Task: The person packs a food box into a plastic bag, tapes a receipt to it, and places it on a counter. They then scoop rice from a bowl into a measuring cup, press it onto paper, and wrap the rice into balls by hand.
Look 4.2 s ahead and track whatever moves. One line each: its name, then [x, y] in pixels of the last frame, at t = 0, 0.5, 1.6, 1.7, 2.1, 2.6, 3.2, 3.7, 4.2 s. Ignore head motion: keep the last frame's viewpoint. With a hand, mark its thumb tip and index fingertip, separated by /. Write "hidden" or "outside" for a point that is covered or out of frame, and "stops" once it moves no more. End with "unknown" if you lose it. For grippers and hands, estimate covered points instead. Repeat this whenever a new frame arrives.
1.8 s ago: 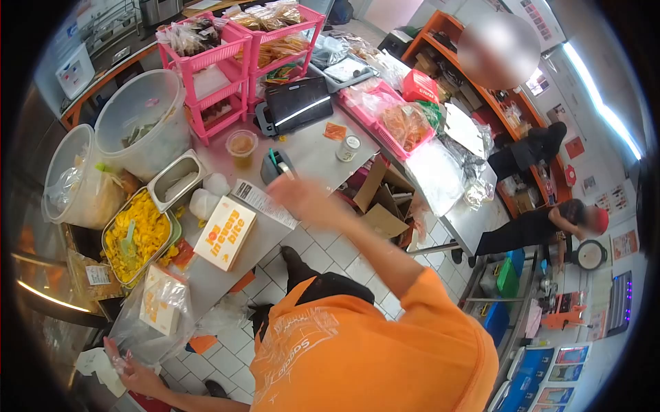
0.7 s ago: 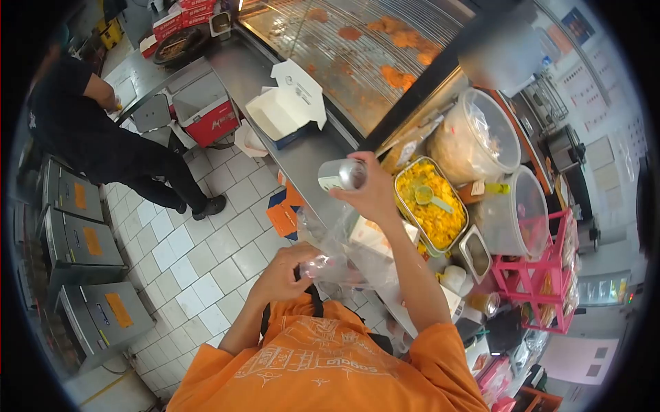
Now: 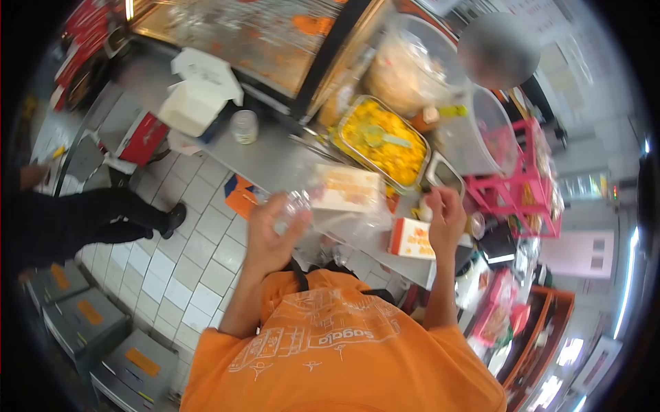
orange and white food box: [414, 239] [439, 252] [441, 276] [461, 282] [460, 272] [450, 268] [419, 257] [428, 259] [431, 259]
white food box with green trim: [346, 190] [346, 190] hidden hidden hidden hidden [376, 252] [377, 254] [381, 255]
clear plastic bag: [336, 204] [376, 216] [429, 253] [445, 264] [453, 271] [443, 267] [419, 263] [433, 264] [432, 268]
small clear condiment packet: hidden hidden hidden hidden hidden hidden hidden [509, 218] [520, 231]
left hand: [302, 213]/[304, 203] [344, 185]/[348, 168] [426, 233]/[413, 247] [432, 240]/[423, 252] [430, 271]/[448, 244] [412, 276]/[418, 256] [413, 286]/[409, 270] [448, 282]/[436, 275] [438, 291]/[434, 281]
right hand: [431, 198]/[432, 191] [430, 265]/[437, 226] [436, 285]/[458, 232] [445, 292]/[463, 247] [506, 290]/[510, 279] [479, 301]/[484, 292] [531, 255]/[530, 252] [510, 226]/[507, 220] [526, 239]/[525, 237]

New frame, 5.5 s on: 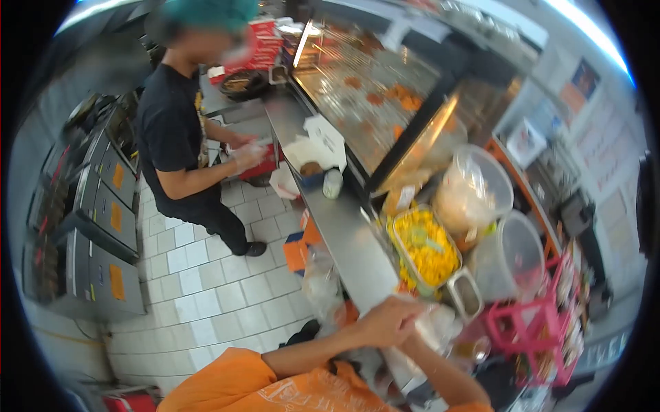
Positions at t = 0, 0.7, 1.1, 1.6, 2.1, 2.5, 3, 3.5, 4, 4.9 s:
orange and white food box: hidden [414, 342] [418, 349] [422, 356] [456, 325] [464, 338] [444, 319] [409, 326] [427, 341] [443, 345]
white food box with green trim: hidden hidden hidden hidden [455, 366] [463, 372] [459, 339] [413, 344] hidden hidden
clear plastic bag: [428, 335] [416, 336] [427, 349] [420, 346] [457, 347] [455, 361] [445, 337] [406, 326] [418, 340] [423, 337]
left hand: [410, 321]/[439, 302] [374, 337]/[391, 280] [425, 371]/[454, 341] [406, 358]/[419, 351] [478, 314]/[469, 315] [474, 326]/[472, 322] [440, 296]/[437, 286] [404, 313]/[399, 312] [432, 345]/[427, 342] [438, 335]/[432, 333]
right hand: [387, 336]/[387, 325] [415, 385]/[450, 353] [401, 350]/[409, 339] [412, 345]/[420, 337] [459, 381]/[467, 383] [442, 383]/[479, 374] [458, 361]/[473, 369] [466, 298]/[468, 295] [464, 291]/[465, 293] [438, 354]/[440, 351]

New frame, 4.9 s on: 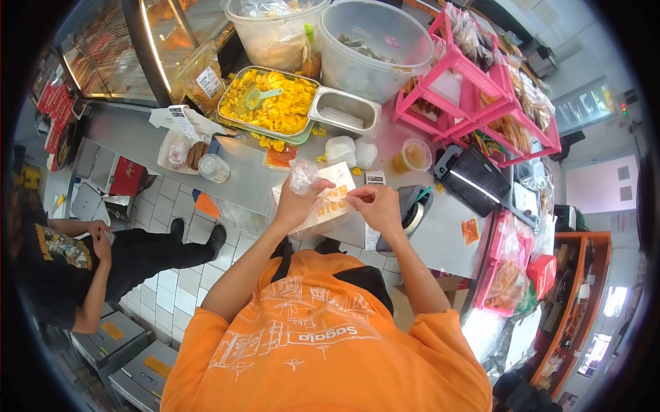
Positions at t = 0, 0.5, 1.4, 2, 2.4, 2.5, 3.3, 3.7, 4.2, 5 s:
long printed receipt: [373, 210] [373, 210] [373, 210] [373, 210] [373, 210] [373, 210] [373, 210] [373, 210] [373, 210] [381, 232]
left hand: [326, 182]/[322, 183] [319, 216]/[324, 210] [316, 211]/[321, 206] [322, 200]/[321, 193] [311, 205]/[317, 197] [311, 205]/[318, 198] [326, 198]/[323, 191] [324, 198]/[321, 191] [362, 232]/[371, 219] [381, 243]/[387, 231]
right hand: [353, 199]/[354, 194] [326, 182]/[325, 181] [323, 202]/[321, 197] [327, 194]/[327, 190] [327, 192]/[330, 190] [327, 193]/[330, 191] [329, 191]/[330, 190] [326, 197]/[328, 194] [402, 234]/[421, 241] [414, 265]/[413, 266]

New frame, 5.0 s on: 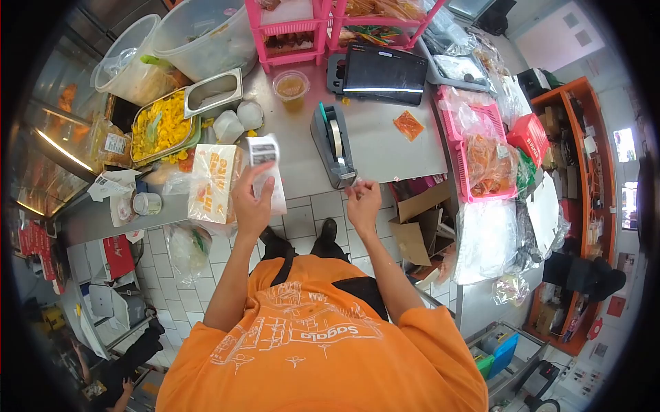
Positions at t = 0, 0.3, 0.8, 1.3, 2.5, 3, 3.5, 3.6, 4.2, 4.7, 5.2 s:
long printed receipt: [267, 173] [260, 197] [226, 181] [225, 186] [220, 187] [222, 186] [227, 180] [225, 178] [239, 181] stops
left hand: [274, 183]/[272, 169] [259, 194]/[259, 177] [209, 191]/[206, 183] [235, 205]/[219, 169] [230, 213]/[215, 167] [232, 212]/[218, 168] [233, 211]/[222, 165] [235, 212]/[224, 166] [253, 205]/[234, 163] [252, 204]/[232, 164] [252, 206]/[231, 169]
right hand: [351, 189]/[352, 190] [311, 174]/[302, 173] [236, 143]/[239, 140] [350, 159]/[355, 165] [274, 188]/[273, 189] [207, 274]/[205, 265] outside [417, 411]/outside [467, 252]/[430, 250] [348, 164]/[355, 167] [358, 207]/[362, 212]

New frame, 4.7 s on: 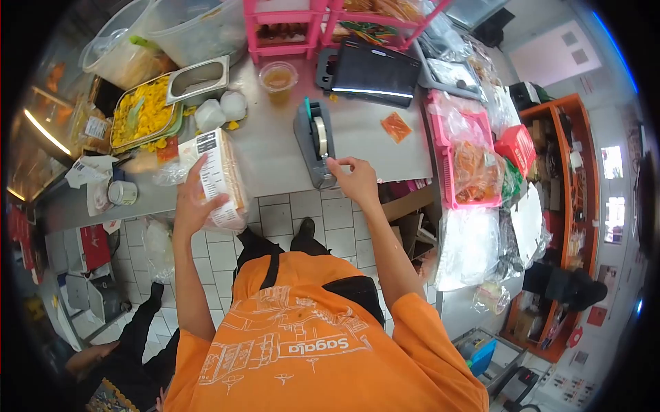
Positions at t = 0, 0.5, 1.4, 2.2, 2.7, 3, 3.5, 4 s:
orange and white food box: [210, 175] [210, 175] [210, 175] [210, 175] [210, 175] [210, 175] [210, 175] [228, 194]
clear plastic bag: [208, 180] [208, 180] [208, 180] [208, 180] [208, 180] [208, 180] [208, 180] [226, 198]
long printed receipt: [216, 176] [212, 177] [209, 180] [219, 164] [216, 165] [214, 164] [209, 161] [221, 193]
left hand: [227, 199]/[209, 156] [227, 201]/[208, 160] [224, 207]/[203, 161] [230, 182]/[209, 140] [227, 190]/[209, 146] [224, 200]/[207, 147] [220, 195]/[203, 147] [207, 216]/[198, 171]
right hand: [331, 163]/[338, 166] [339, 207]/[342, 213] [256, 167]/[265, 168] [337, 190]/[331, 194] [325, 203]/[333, 208] [208, 183]/[226, 168] [257, 143]/[281, 131] [231, 217]/[269, 173]

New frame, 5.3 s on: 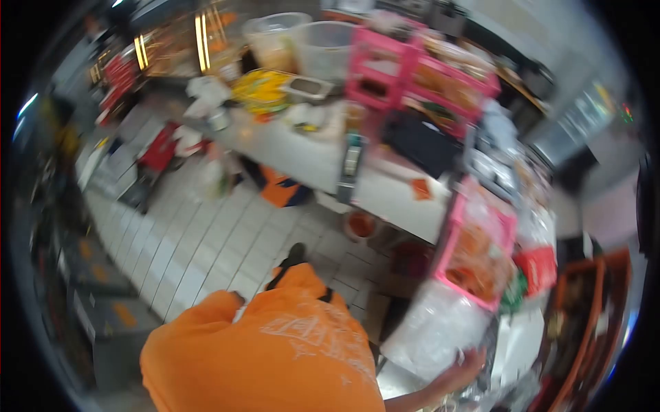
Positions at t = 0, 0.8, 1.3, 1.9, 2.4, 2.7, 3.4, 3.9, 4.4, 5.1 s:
silver drink can: [218, 119] [216, 116] [376, 157] [399, 173] [367, 117] [321, 129] stops
curled printed receipt: [202, 94] [202, 94] [202, 94] [224, 93] [223, 91] [238, 93] [264, 128] [340, 158] [349, 156] [345, 164]
open white and blue meal box: [204, 101] [207, 109] [233, 108] [236, 116] stops
grey tape dispenser: [351, 169] [351, 169] [351, 169] [351, 169] [351, 169] [351, 169] [351, 169] [366, 160] [373, 159] [373, 159]
left hand: [241, 299]/[241, 298] [191, 106]/[193, 107] [224, 100]/[220, 100] [241, 88]/[222, 93] [234, 89]/[226, 93] [227, 82]/[222, 86] [258, 124]/[263, 119] [335, 164]/[343, 149] [336, 169]/[345, 155] [335, 176]/[345, 155]
right hand: [471, 361]/[478, 352] [209, 120]/[222, 106] [363, 149]/[389, 151] [386, 187]/[420, 189] [350, 122]/[379, 106] [310, 131]/[333, 118] [343, 106]/[361, 94] [352, 172]/[378, 174] [332, 177]/[341, 171] [335, 207]/[347, 210]

